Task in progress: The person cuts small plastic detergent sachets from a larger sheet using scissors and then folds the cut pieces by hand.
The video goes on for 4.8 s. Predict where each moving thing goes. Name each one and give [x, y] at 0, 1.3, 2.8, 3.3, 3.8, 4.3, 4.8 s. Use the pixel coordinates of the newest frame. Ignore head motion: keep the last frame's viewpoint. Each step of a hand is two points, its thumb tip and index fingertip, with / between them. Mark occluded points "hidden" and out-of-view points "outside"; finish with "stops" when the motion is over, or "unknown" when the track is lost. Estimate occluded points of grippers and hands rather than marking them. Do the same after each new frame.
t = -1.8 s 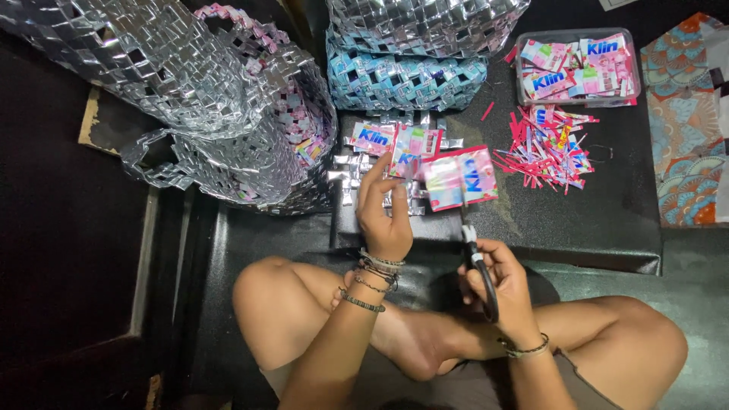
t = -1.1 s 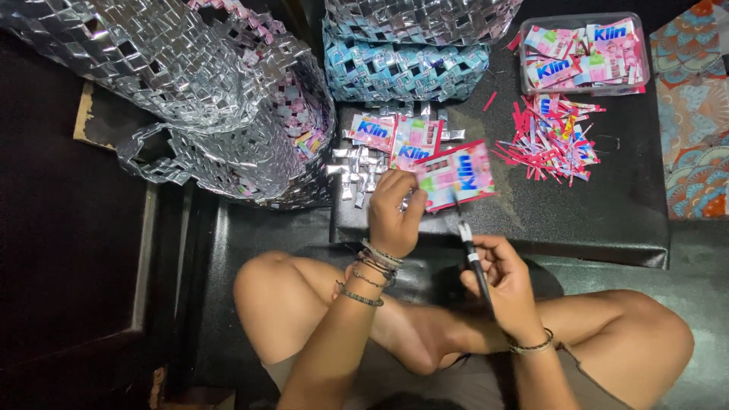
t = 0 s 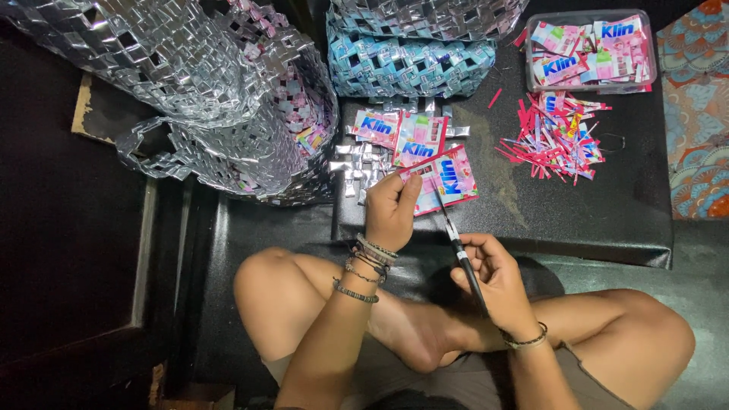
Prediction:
black and grey scissors: [456, 241] [457, 239] [454, 236] [454, 231] [454, 231] [520, 209] [514, 195]
pink sachet piece with green patch and barcode: [427, 187] [426, 186] [422, 192] [424, 192] [423, 196] [418, 201] [420, 204]
left hand: [416, 175]/[411, 209] [415, 175]/[411, 210] [409, 172]/[415, 206] [411, 172]/[413, 207] [411, 175]/[412, 208] [403, 175]/[415, 203] [417, 191]/[421, 193]
right hand: [451, 268]/[458, 240] [451, 259]/[456, 233] [449, 257]/[454, 231] [450, 252]/[454, 227] [449, 253]/[455, 226] [502, 237]/[535, 210] [528, 228]/[539, 199]

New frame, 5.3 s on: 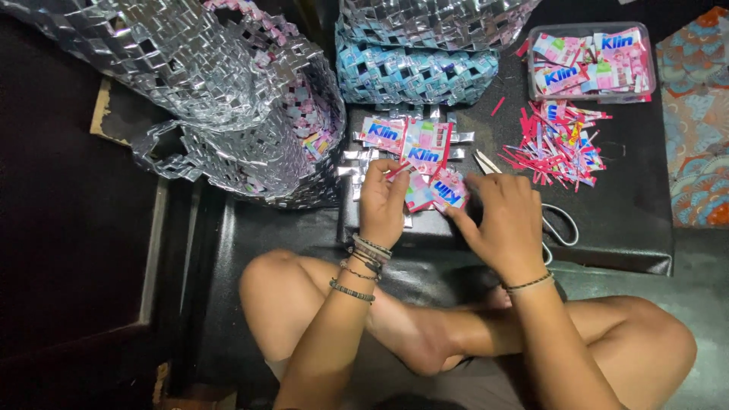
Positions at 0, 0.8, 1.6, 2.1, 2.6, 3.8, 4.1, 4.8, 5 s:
pink sachet piece with green patch and barcode: [415, 190] [414, 189] [417, 190] [437, 209] [452, 238] [450, 258] stops
pink sachet piece with blue Klin logo: [450, 190] [466, 191] [480, 191] [476, 199] stops
left hand: [403, 172]/[400, 170] [416, 187]/[408, 162] [416, 175]/[417, 165] [428, 193]/[424, 197] [457, 224]/[459, 229] [453, 242]/[448, 258] [458, 243]/[450, 265] [447, 249]/[446, 253] [447, 246]/[443, 253]
right hand: [449, 210]/[468, 179] [473, 203]/[485, 201] [485, 196]/[496, 191] [447, 237]/[455, 214] [465, 230]/[462, 262] [449, 254]/[450, 277] [463, 252]/[468, 292] [461, 253]/[467, 247] [459, 256]/[460, 254]

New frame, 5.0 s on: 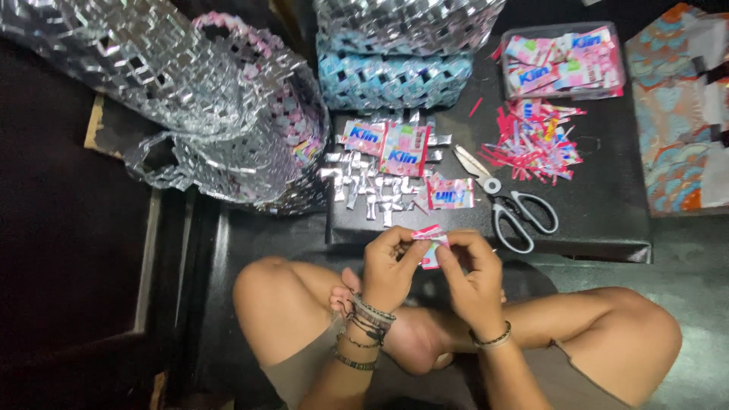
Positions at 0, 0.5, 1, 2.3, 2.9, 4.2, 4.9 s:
black and grey scissors: [499, 195] [499, 195] [499, 195] [498, 191] [488, 230] [471, 285] [469, 285]
pink sachet piece with green patch and barcode: [431, 246] [437, 248] [448, 233] [419, 248] [413, 252] [406, 256] [409, 259]
left hand: [428, 239]/[425, 246] [430, 237]/[430, 247] [432, 234]/[429, 235] [428, 249]/[427, 243] [429, 248]/[419, 259] [415, 265]/[413, 268] [418, 268]/[411, 272]
right hand: [439, 249]/[441, 246] [452, 245]/[442, 260] [463, 236]/[453, 249] [514, 233]/[521, 194] [480, 262]/[490, 222] [479, 327]/[468, 281] [476, 324]/[464, 283]

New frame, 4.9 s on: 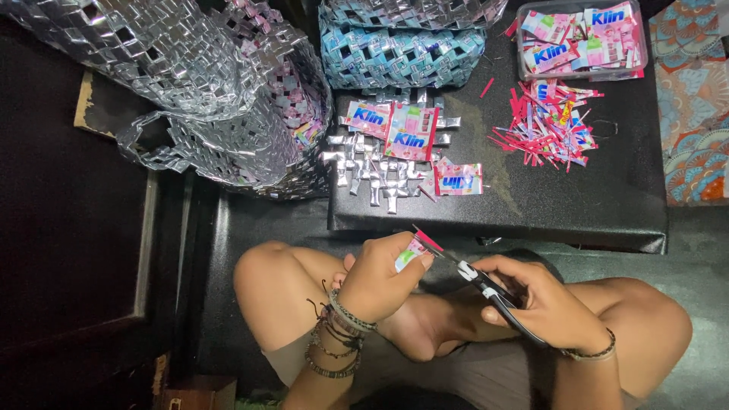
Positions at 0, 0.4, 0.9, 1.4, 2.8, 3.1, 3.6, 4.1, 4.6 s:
black and grey scissors: [476, 278] [475, 277] [476, 265] [509, 211] [516, 194] stops
pink sachet piece with green patch and barcode: [415, 251] [415, 251] [417, 236] [407, 212] [432, 226] [435, 231] [426, 239] [434, 247] [434, 247]
left hand: [424, 260]/[416, 264] [425, 260]/[421, 260] [425, 246]/[422, 242] [416, 220]/[414, 220] [416, 237]/[446, 236] [431, 251]/[454, 228] [428, 228]/[445, 231] [456, 251]/[435, 280] [439, 261]/[450, 255]
right hand: [483, 318]/[471, 275] [481, 318]/[470, 276] [480, 302]/[470, 265] [504, 246]/[530, 210] [447, 239]/[443, 228] [455, 238]/[448, 239] [448, 275]/[434, 258] [454, 235]/[455, 249] [538, 219]/[542, 206]

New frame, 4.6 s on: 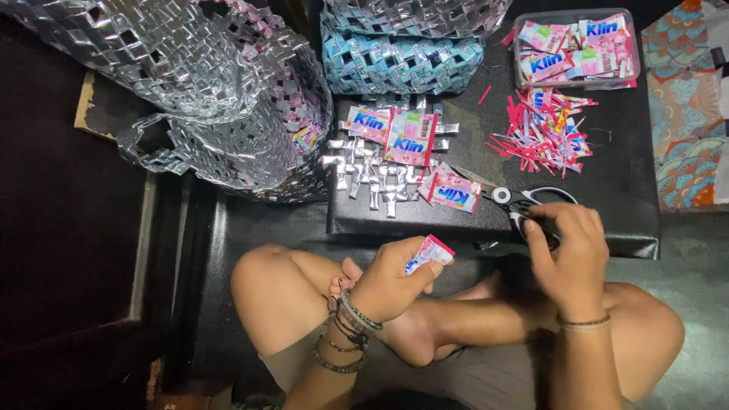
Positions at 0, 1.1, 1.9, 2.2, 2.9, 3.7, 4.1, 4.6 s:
black and grey scissors: [511, 200] [485, 273] [477, 276] [477, 277] [477, 278] [482, 271] [486, 244] [510, 201]
pink sachet piece with green patch and barcode: [429, 255] [417, 254] [416, 256] [417, 256] [417, 257] [431, 253] [435, 236] [412, 231]
left hand: [435, 268]/[445, 263] [418, 268]/[424, 261] [419, 268]/[420, 265] [420, 269]/[423, 264] [420, 270]/[422, 264] [434, 267]/[438, 258] [438, 249]/[442, 244] [422, 239]/[424, 227]
right hand: [532, 227]/[535, 214] [498, 318]/[485, 271] [490, 322]/[478, 277] [491, 323]/[479, 279] [490, 315]/[480, 282] [492, 311]/[483, 274] [490, 280]/[488, 244] [522, 235]/[537, 204]

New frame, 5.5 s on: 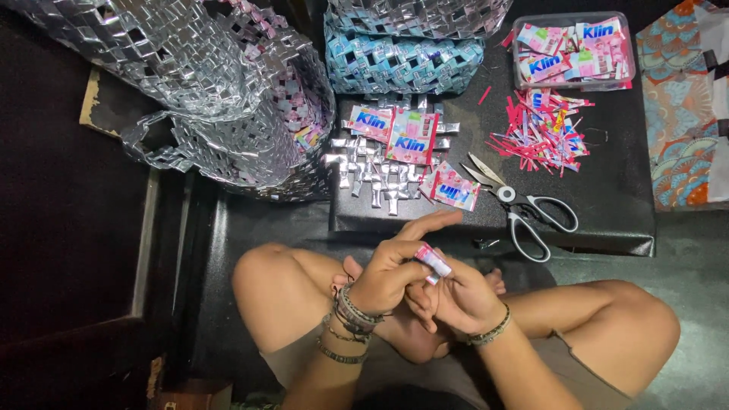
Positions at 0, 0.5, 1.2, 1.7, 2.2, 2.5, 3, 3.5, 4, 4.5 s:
pink sachet piece with green patch and barcode: [433, 262] [416, 253] [426, 250] [405, 215] [371, 115] [367, 109] [374, 114] stops
pink sachet piece with blue Klin logo: [457, 189] [457, 189] [457, 189] [457, 189] [457, 189] [457, 189] [457, 189] [447, 185] [479, 189] [461, 226]
left hand: [435, 269]/[454, 265] [412, 276]/[424, 273] [385, 242]/[395, 222] [391, 219]/[393, 232] [349, 152]/[354, 154] [347, 151]/[353, 154] [354, 156]/[360, 159] [360, 160]/[364, 162] [366, 161]/[367, 161] [450, 235]/[441, 220]
right hand: [439, 246]/[421, 283] [426, 245]/[418, 247] [434, 248]/[436, 254] [413, 222]/[421, 228] [384, 124]/[388, 104] [384, 116]/[382, 100] [432, 148]/[439, 127] [435, 206]/[443, 163] [457, 205]/[482, 160] [475, 236]/[471, 188]

